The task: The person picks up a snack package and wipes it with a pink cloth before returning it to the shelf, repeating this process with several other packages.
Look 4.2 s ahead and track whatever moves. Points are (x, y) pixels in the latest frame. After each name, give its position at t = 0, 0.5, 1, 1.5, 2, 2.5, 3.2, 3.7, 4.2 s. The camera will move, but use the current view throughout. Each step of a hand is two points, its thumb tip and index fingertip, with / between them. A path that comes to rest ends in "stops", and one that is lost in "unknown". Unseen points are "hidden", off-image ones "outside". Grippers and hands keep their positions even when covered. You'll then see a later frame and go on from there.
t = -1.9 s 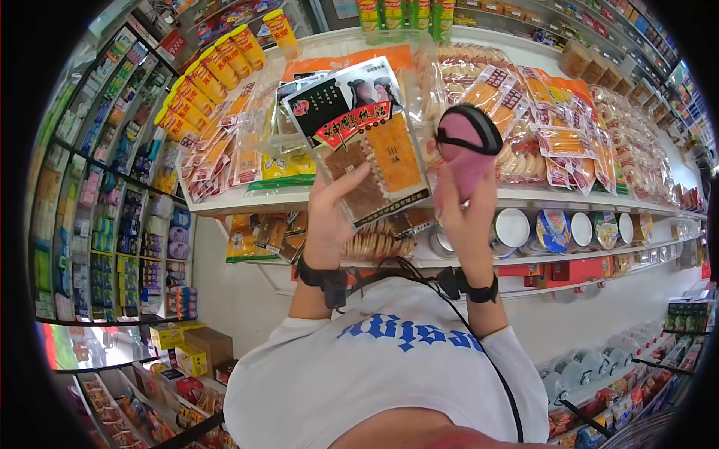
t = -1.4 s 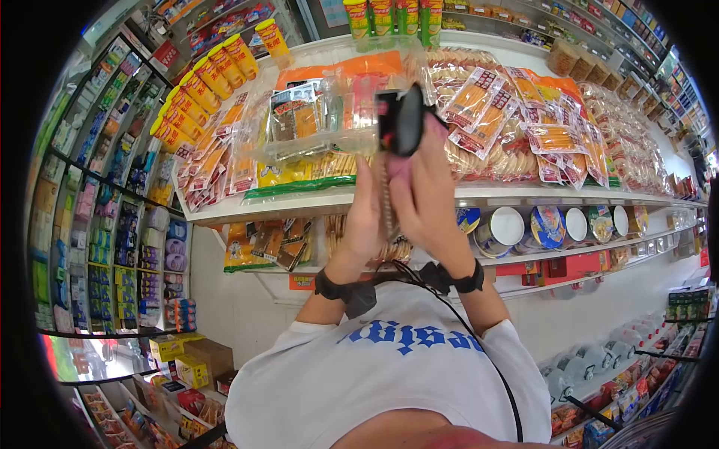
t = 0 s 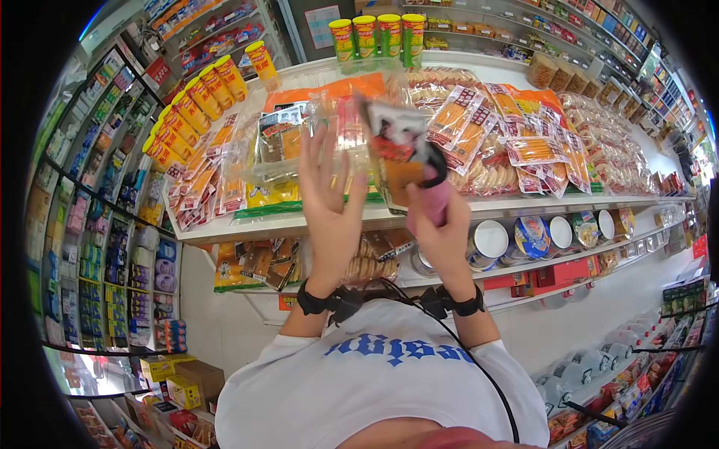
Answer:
pink cloth with black trim: (431, 189) (390, 188) (368, 204) (389, 200) (409, 226) (445, 234) (446, 239) (474, 254) (425, 233)
black, brown and orange snack package: (395, 152) (385, 233) (358, 157) (366, 164) (341, 203) (283, 273) hidden hidden hidden
black, brown and orange snack package: (283, 137) (283, 137) (283, 137) (283, 137) (283, 137) (283, 137) (283, 137) (291, 128) (442, 155)
left hand: (337, 165)/(330, 128) (361, 190)/(400, 173) (318, 149)/(371, 138) (378, 181)/(371, 152) (362, 230)/(351, 204) (276, 279)/(274, 273) (262, 143)/(264, 141) (294, 135)/(272, 108) (422, 208)/(410, 150)
right hand: (410, 203)/(415, 174) (386, 214)/(382, 171) (369, 239)/(370, 184) (393, 222)/(397, 173) (394, 222)/(398, 203) (444, 225)/(448, 214) (442, 230)/(443, 221) (475, 243)/(474, 235) (428, 218)/(420, 195)

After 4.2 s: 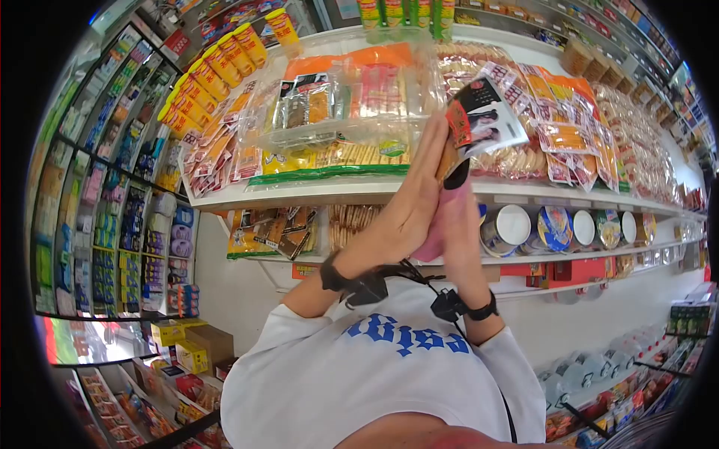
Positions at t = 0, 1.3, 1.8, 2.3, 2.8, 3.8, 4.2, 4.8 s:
pink cloth with black trim: (446, 213) (424, 178) (398, 187) (444, 197) (446, 182) (465, 216) (457, 219) (437, 223)
black, brown and orange snack package: (472, 129) (418, 160) (400, 130) (420, 139) (414, 136) (433, 139) (392, 153) (398, 164)
left hand: (446, 186)/(436, 121) (430, 209)/(439, 179) (361, 125)/(414, 123) (383, 124)/(371, 99) (396, 137)/(425, 133) (408, 150)/(399, 125) (393, 146)/(409, 136) (392, 147)/(397, 140)
right hand: (451, 197)/(444, 171) (417, 182)/(423, 156) (376, 230)/(371, 178) (431, 183)/(439, 167) (441, 168)/(467, 134) (459, 198)/(463, 192) (456, 202)/(458, 195) (426, 211)/(429, 198)

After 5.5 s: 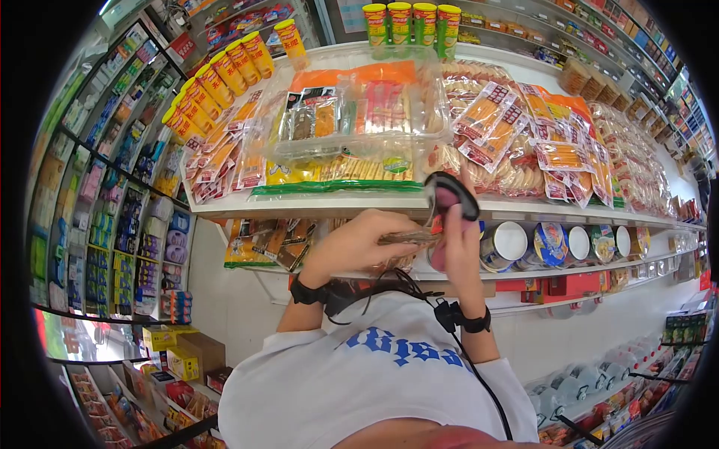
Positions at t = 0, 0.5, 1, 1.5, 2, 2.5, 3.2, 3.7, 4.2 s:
pink cloth with black trim: (449, 213) (456, 227) (460, 216) (456, 215) (467, 227) (462, 218) (470, 217) (397, 200) (423, 199)
black, brown and orange snack package: (411, 235) (358, 249) (280, 238) hidden hidden hidden hidden hidden hidden
black, brown and orange snack package: (313, 114) (313, 114) (313, 114) (313, 114) (311, 111) (287, 110) (416, 233) (430, 175) (395, 242)
left hand: (414, 251)/(421, 233) (345, 257)/(350, 245) (282, 235)/(280, 236) (312, 102)/(303, 101) (304, 113)/(286, 105) (278, 100)/(263, 95) (398, 251)/(398, 230) (386, 199)/(402, 177) (418, 204)/(428, 207)
right hand: (454, 206)/(450, 187) (463, 205)/(454, 207) (467, 204)/(473, 192) (476, 204)/(471, 190) (474, 223)/(478, 205) (482, 209)/(475, 197) (442, 217)/(448, 205) (376, 247)/(393, 189) (410, 202)/(420, 182)

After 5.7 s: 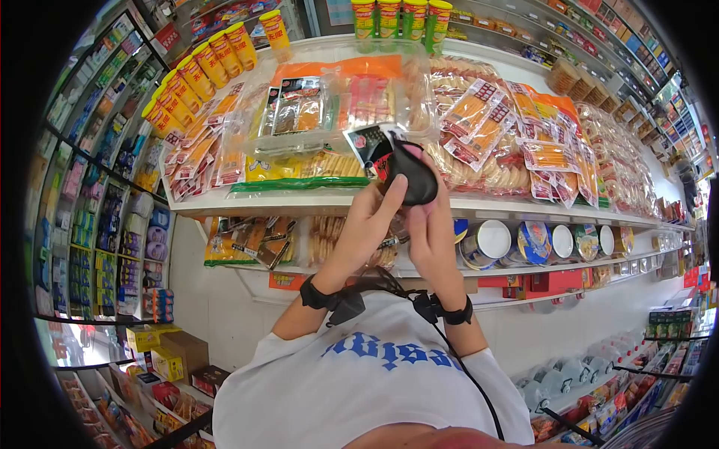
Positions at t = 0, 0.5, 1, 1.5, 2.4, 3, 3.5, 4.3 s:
pink cloth with black trim: (411, 175) (432, 217) (383, 238) (419, 240) (424, 217) (444, 229) (459, 193) (421, 193)
black, brown and orange snack package: (379, 166) (374, 180) (332, 154) (354, 222) hidden hidden hidden hidden
black, brown and orange snack package: (299, 107) (299, 107) (299, 107) (299, 107) (299, 107) (299, 106) (373, 105) (393, 157)
left hand: (402, 179)/(411, 183) (378, 187)/(383, 185) (327, 159)/(334, 150) (348, 246)/(350, 233) (282, 185)/(289, 181) (298, 117)/(288, 111) (335, 136)/(327, 118) (387, 190)/(379, 152)
right hand: (407, 210)/(416, 176) (420, 202)/(420, 197) (389, 232)/(386, 214) (400, 235)/(407, 236) (426, 219)/(432, 201) (438, 238)/(449, 214) (465, 201)/(462, 181) (409, 209)/(417, 175)

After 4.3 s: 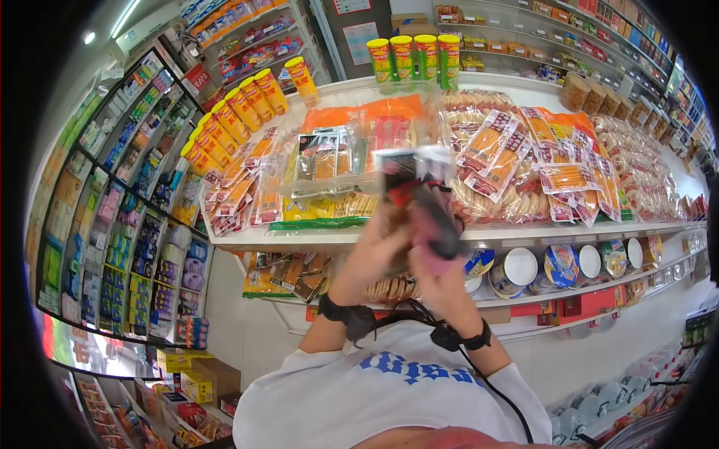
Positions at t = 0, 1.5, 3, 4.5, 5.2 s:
pink cloth with black trim: (436, 227) (440, 240) (433, 255) (449, 249) (454, 261)
black, brown and orange snack package: (411, 196) (393, 210) hidden (387, 192) (396, 197)
left hand: (407, 226)/(399, 192) (373, 188)/(373, 170) (436, 240)/(444, 226) (387, 196)/(397, 189) (403, 237)/(399, 215)
right hand: (426, 242)/(431, 211) (421, 238)/(424, 224) (440, 256)/(433, 209) (451, 241)/(449, 226) (426, 247)/(429, 236)

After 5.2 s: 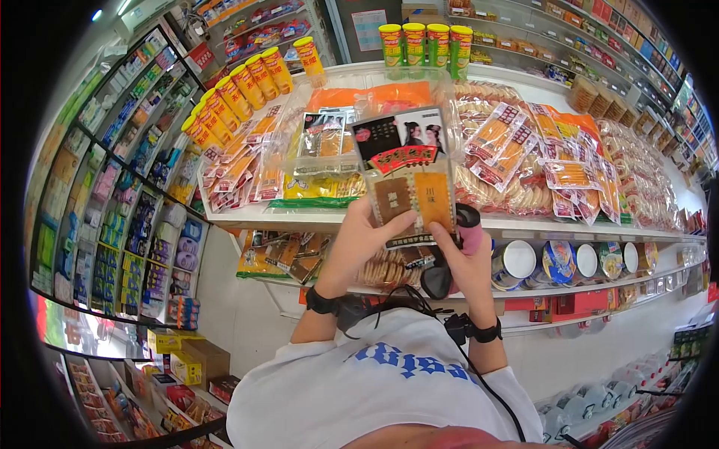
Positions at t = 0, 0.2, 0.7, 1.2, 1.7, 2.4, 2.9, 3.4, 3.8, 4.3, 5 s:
pink cloth with black trim: (461, 245) (466, 234) (452, 225) (444, 227) (415, 234) (401, 246) (432, 219) (408, 247) (401, 238) (428, 241) (422, 238)
black, brown and orange snack package: (406, 176) (381, 188) (317, 259) hidden hidden hidden hidden hidden hidden hidden hidden
left hand: (412, 217)/(408, 195) (373, 224)/(373, 202) (320, 258)/(319, 249) (340, 256)/(339, 258) (396, 232)/(397, 225) (394, 236)/(392, 225) (384, 212)/(389, 221) (403, 226)/(411, 208) (386, 213)/(382, 181) (412, 250)/(416, 224) (330, 113)/(315, 112)
right hand: (434, 228)/(436, 218) (453, 220)/(459, 210) (449, 213)/(458, 198) (434, 217)/(437, 207) (427, 226)/(417, 214) (398, 254)/(407, 217) (438, 224)/(440, 214) (411, 294)/(385, 278) (420, 268)/(422, 248) (437, 230)/(447, 216) (437, 237)/(431, 228)

